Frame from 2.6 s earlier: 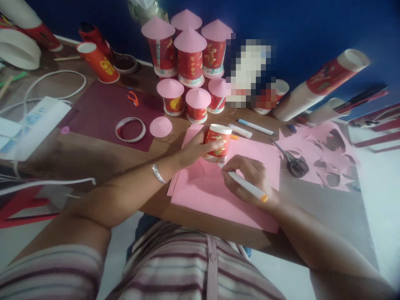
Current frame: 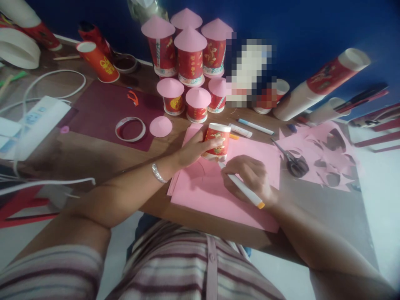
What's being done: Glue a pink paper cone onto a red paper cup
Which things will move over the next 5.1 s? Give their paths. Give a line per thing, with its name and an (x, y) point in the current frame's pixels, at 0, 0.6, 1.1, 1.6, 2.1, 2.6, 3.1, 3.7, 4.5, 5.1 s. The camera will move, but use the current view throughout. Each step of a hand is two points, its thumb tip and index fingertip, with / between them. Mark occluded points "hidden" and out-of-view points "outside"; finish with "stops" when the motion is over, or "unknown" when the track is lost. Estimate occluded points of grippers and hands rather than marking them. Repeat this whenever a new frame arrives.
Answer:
left hand: (225, 139)/(224, 130) (225, 139)/(225, 130) (225, 139)/(223, 131) (224, 139)/(223, 131) (220, 133)/(220, 127) (226, 143)/(217, 136) stops

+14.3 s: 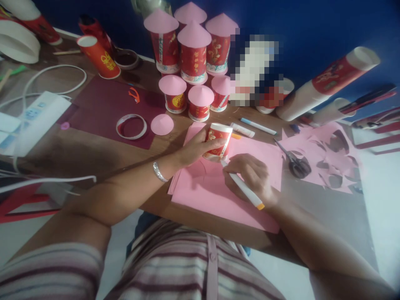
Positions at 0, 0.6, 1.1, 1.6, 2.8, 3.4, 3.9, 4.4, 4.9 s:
right hand: (229, 169)/(226, 175) (228, 170)/(225, 176) (229, 171)/(226, 177) (228, 170)/(226, 176) (229, 170)/(228, 175) (228, 172)/(227, 179) (225, 176)/(224, 181) stops

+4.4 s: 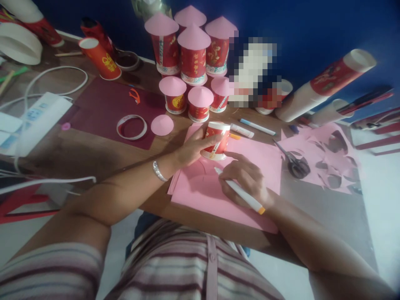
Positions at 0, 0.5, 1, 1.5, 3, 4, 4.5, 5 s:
right hand: (222, 177)/(222, 183) (223, 177)/(222, 183) (229, 169)/(227, 173) (228, 168)/(227, 173) (229, 168)/(227, 174) (229, 171)/(227, 178) stops

